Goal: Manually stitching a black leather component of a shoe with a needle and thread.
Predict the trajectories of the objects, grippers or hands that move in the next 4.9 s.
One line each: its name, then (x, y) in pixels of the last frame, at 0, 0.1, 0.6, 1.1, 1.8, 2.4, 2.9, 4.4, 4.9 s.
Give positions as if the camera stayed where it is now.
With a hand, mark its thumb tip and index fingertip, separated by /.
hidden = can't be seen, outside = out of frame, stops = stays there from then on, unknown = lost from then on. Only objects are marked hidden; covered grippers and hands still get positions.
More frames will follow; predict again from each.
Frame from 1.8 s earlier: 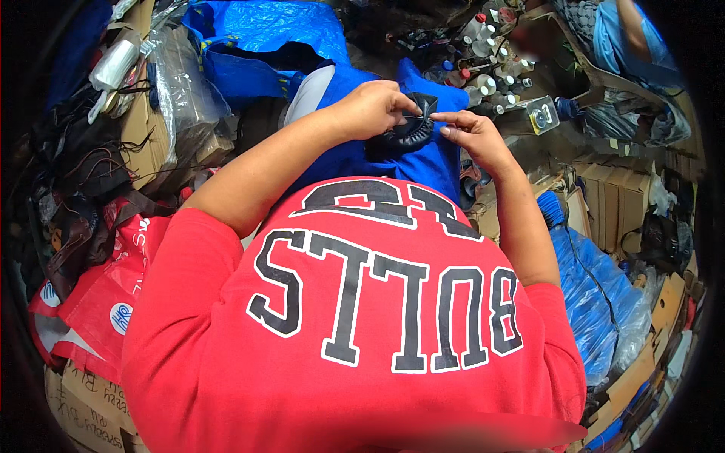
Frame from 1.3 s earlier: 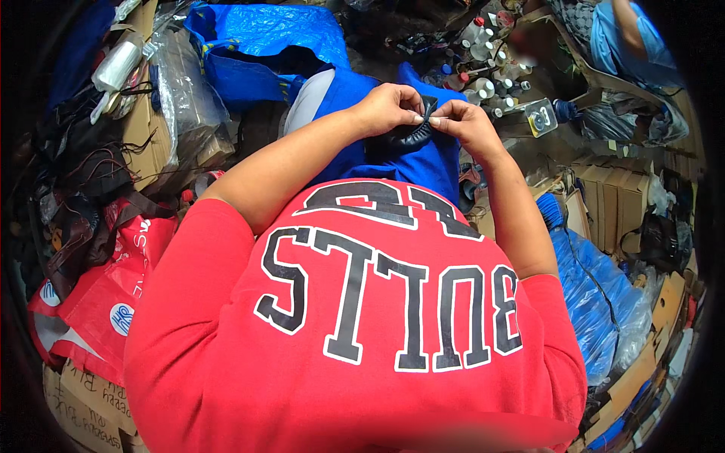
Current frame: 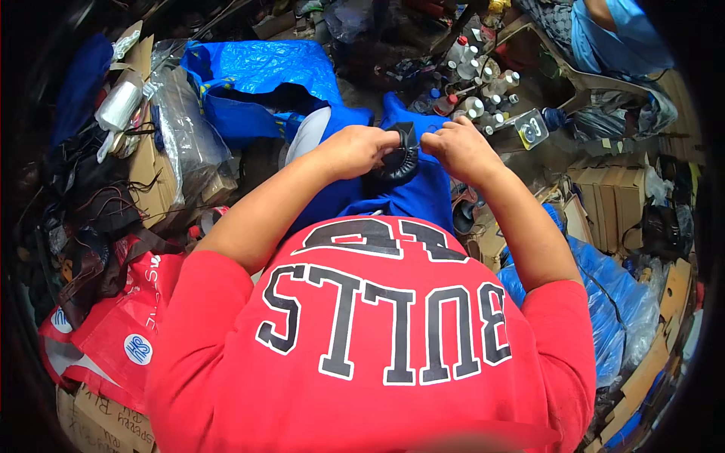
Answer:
sewing needle with dark thread: (416, 146) (437, 149) hidden hidden (425, 139) (423, 148) (423, 136) hidden (423, 149)
sewing needle with dark thread: (403, 146) (378, 150) hidden hidden hidden hidden hidden (366, 127) hidden
left hand: (388, 152)/(390, 146) (348, 153)/(350, 149) (421, 149)/(420, 163) (50, 154)/(44, 153) (414, 142)/(410, 134) (415, 146)/(422, 140) (412, 147)/(425, 141) (353, 135)/(354, 128) (391, 183)/(394, 166)
right hand: (438, 151)/(435, 151) (465, 156)/(462, 153) (466, 95)/(446, 108) (600, 226)/(602, 224) (440, 140)/(435, 134) (436, 155)/(430, 147) (440, 148)/(431, 149) (474, 132)/(475, 111) (425, 150)/(440, 159)

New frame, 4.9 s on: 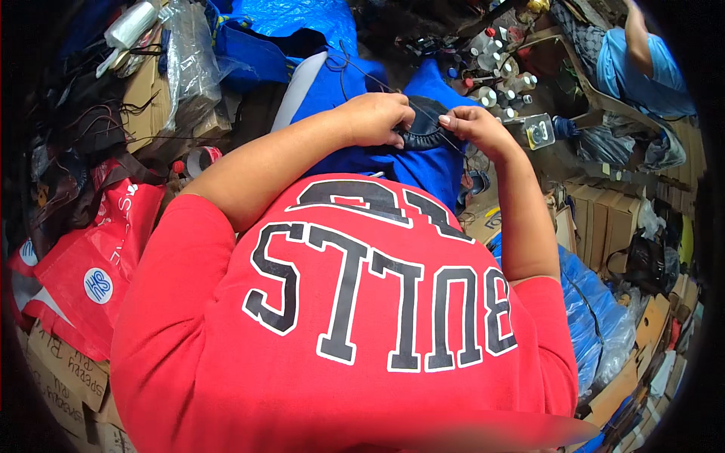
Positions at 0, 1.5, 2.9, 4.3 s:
left hand: (396, 145)/(402, 128) (432, 113)/(442, 113) (432, 119)/(440, 116) (406, 116)/(420, 114)
right hand: (438, 119)/(451, 132) (456, 137)/(451, 125) (442, 130)/(439, 124) (456, 135)/(442, 122)

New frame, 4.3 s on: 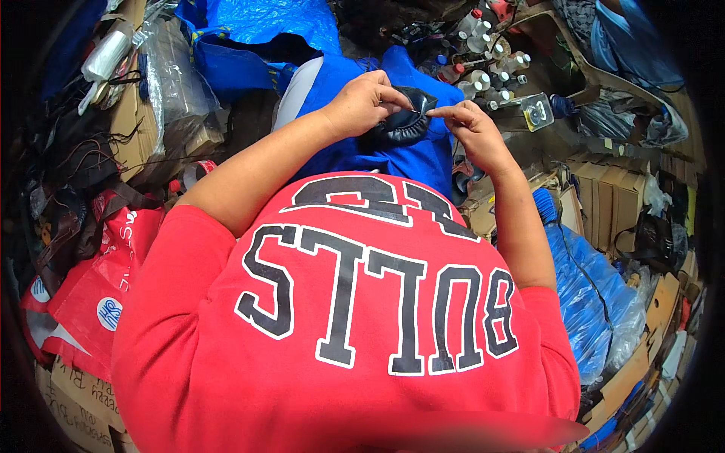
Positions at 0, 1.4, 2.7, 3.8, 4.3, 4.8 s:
sewing needle with dark thread: (425, 113) (426, 115) (437, 108) (426, 110) (433, 71) (415, 106)
sewing needle with dark thread: hidden hidden (409, 105) hidden (427, 76) (374, 97)
left hand: (394, 112)/(408, 108) (404, 112)/(416, 109) (400, 106)/(396, 104) (390, 112)/(396, 104) (413, 63)/(411, 70) (351, 86)/(345, 81)
right hand: (448, 126)/(432, 115) (443, 126)/(429, 115) (448, 114)/(447, 112) (446, 116)/(442, 113) (462, 60)/(445, 60) (435, 106)/(430, 111)

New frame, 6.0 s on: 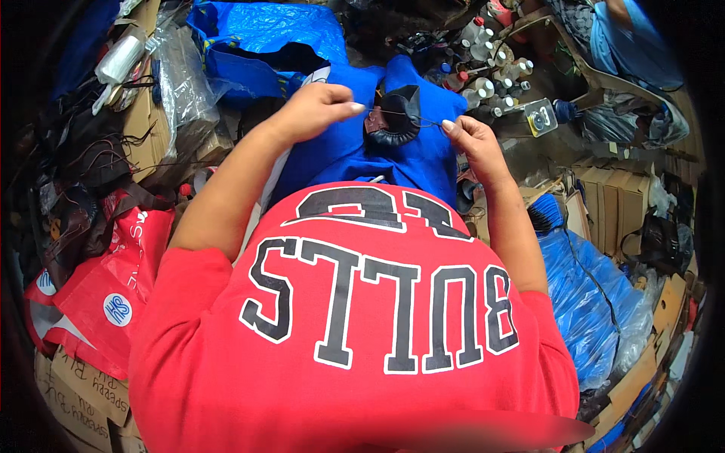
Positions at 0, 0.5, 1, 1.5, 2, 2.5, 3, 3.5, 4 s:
sewing needle with dark thread: (436, 125) (466, 122) (437, 104) (432, 113) (432, 120) (429, 120) (437, 123) (436, 111) hidden
sewing needle with dark thread: (373, 109) (252, 98) hidden hidden hidden hidden (367, 116) (360, 105) (353, 93)
left hand: (357, 108)/(340, 116) (246, 95)/(243, 108) (420, 106)/(421, 93) (422, 112)/(424, 109) (416, 123)/(427, 118) (420, 109)/(430, 103) (365, 126)/(360, 113) (388, 47)/(377, 74) (352, 81)/(354, 80)
right hand: (446, 123)/(458, 140) (472, 124)/(476, 137) (450, 110)/(448, 102) (440, 119)/(439, 113) (451, 127)/(442, 125) (443, 125)/(435, 120) (442, 127)/(445, 130) (486, 85)/(482, 108) (482, 123)/(483, 104)

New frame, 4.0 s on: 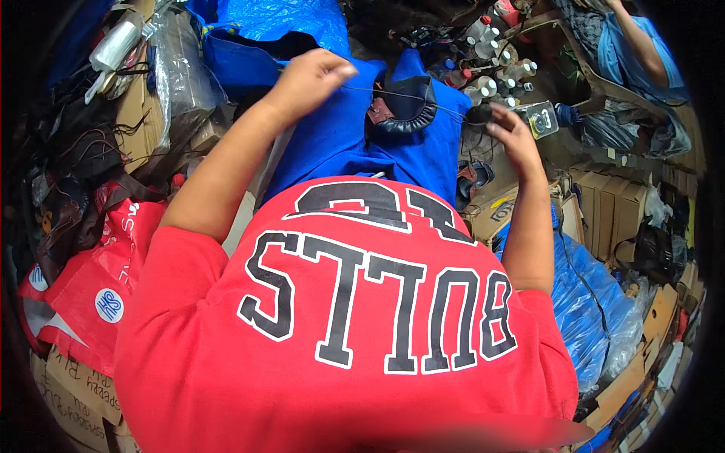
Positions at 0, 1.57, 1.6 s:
left hand: (354, 75)/(356, 74) (435, 118)/(431, 108) (434, 115)/(430, 106)
right hand: (484, 124)/(486, 104) (456, 144)/(471, 159) (468, 143)/(478, 160)

